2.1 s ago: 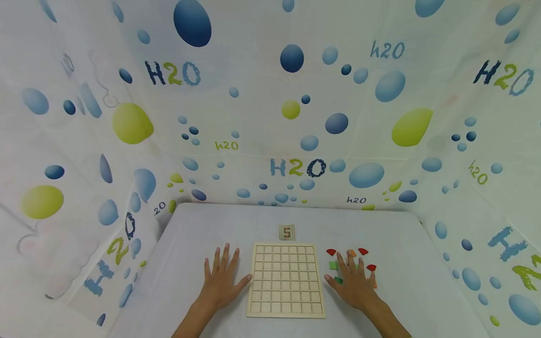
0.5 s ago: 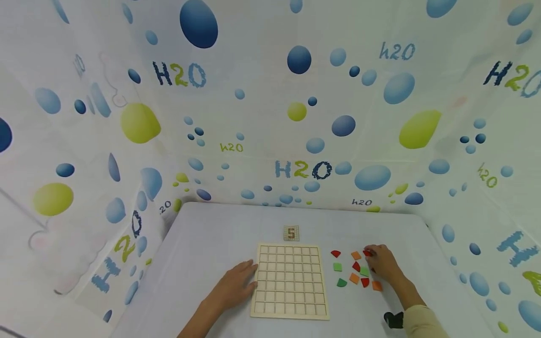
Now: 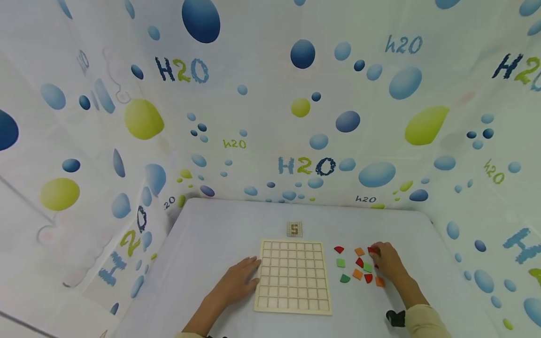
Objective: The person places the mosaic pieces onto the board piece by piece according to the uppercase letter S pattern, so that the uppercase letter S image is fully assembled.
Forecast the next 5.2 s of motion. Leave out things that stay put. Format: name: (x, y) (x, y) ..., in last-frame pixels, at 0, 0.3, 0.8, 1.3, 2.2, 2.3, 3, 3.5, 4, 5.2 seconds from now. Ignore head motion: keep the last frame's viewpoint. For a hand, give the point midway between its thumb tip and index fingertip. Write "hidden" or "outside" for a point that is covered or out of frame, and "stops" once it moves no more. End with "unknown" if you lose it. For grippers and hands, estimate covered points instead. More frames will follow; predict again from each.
red quarter-circle tile: (373, 250) (368, 247) (346, 242) (308, 247) (300, 253) stops
orange square tile: (359, 252) (359, 252) (359, 252) (359, 252) (359, 252) (359, 252) (359, 251) (359, 251) (360, 249) (347, 245)
right hand: (364, 252) (360, 250) (338, 245) (301, 250) (293, 257) (292, 257) (329, 242) (353, 250) (352, 250) (340, 244)

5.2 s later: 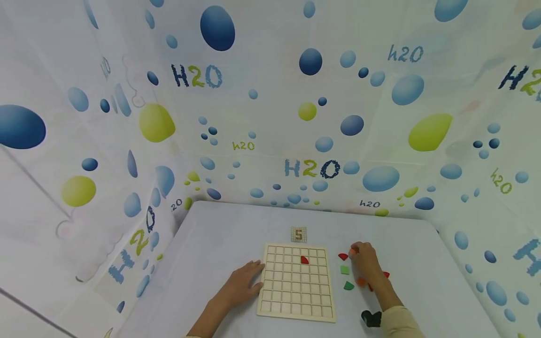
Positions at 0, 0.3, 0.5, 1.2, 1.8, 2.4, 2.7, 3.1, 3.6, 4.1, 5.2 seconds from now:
orange square tile: (352, 252) (333, 248) (315, 251) (296, 260) stops
red quarter-circle tile: (343, 256) (343, 256) (343, 256) (343, 256) (343, 256) (343, 256) (343, 256) (344, 256) (345, 257) (345, 256) (308, 252)
right hand: (344, 251) (324, 248) (307, 250) (288, 264) (287, 263) (301, 254) (323, 248) (336, 255) (337, 257) (336, 258) (299, 254)

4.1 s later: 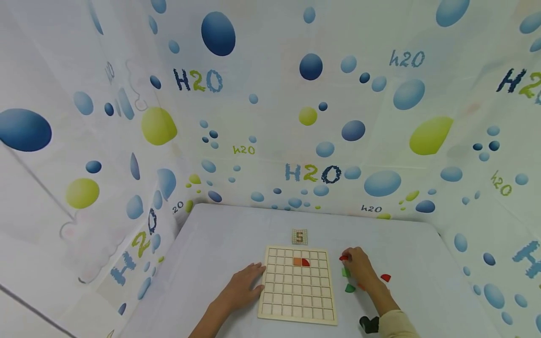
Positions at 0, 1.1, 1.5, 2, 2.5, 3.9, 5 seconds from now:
red quarter-circle tile: (345, 257) (309, 253) (293, 257) (289, 260) stops
right hand: (337, 259) (300, 255) (284, 258) (280, 263) (281, 265) (282, 265) (365, 272)

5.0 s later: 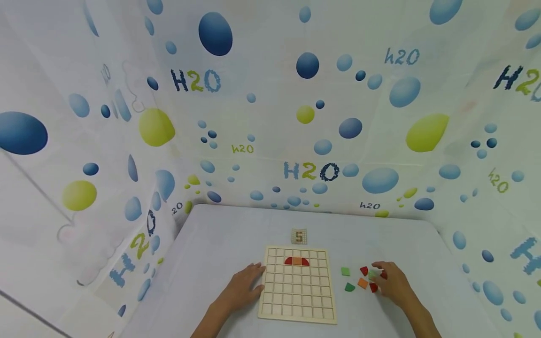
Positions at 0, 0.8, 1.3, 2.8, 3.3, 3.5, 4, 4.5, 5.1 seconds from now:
light green square tile: (373, 275) (371, 276) (372, 274) (336, 259) (297, 260) (289, 263) (288, 267) stops
right hand: (364, 271) (366, 277) (364, 274) (328, 260) (289, 260) (281, 264) (279, 270) stops

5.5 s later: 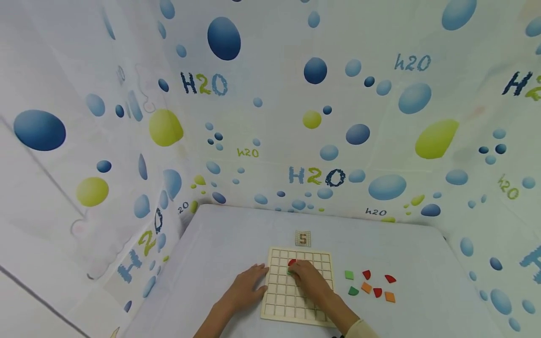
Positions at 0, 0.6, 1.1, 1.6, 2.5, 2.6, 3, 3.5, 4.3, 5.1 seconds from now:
right hand: (284, 274) (285, 265) (283, 266) (284, 264) (330, 253) (339, 254) (356, 271) (358, 273) stops

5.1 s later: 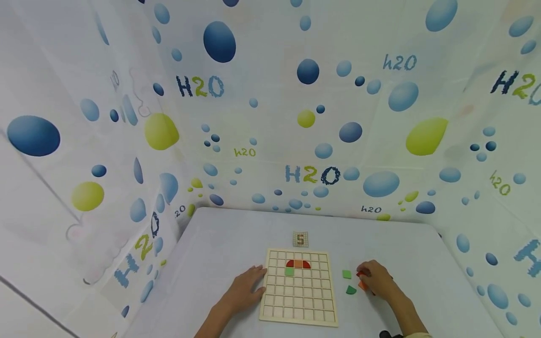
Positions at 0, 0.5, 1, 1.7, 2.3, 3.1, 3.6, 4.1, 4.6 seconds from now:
red quarter-circle tile: (361, 272) (361, 271) (350, 266) (304, 268) (286, 278) stops
right hand: (352, 274) (354, 273) (342, 268) (296, 270) (279, 283) stops

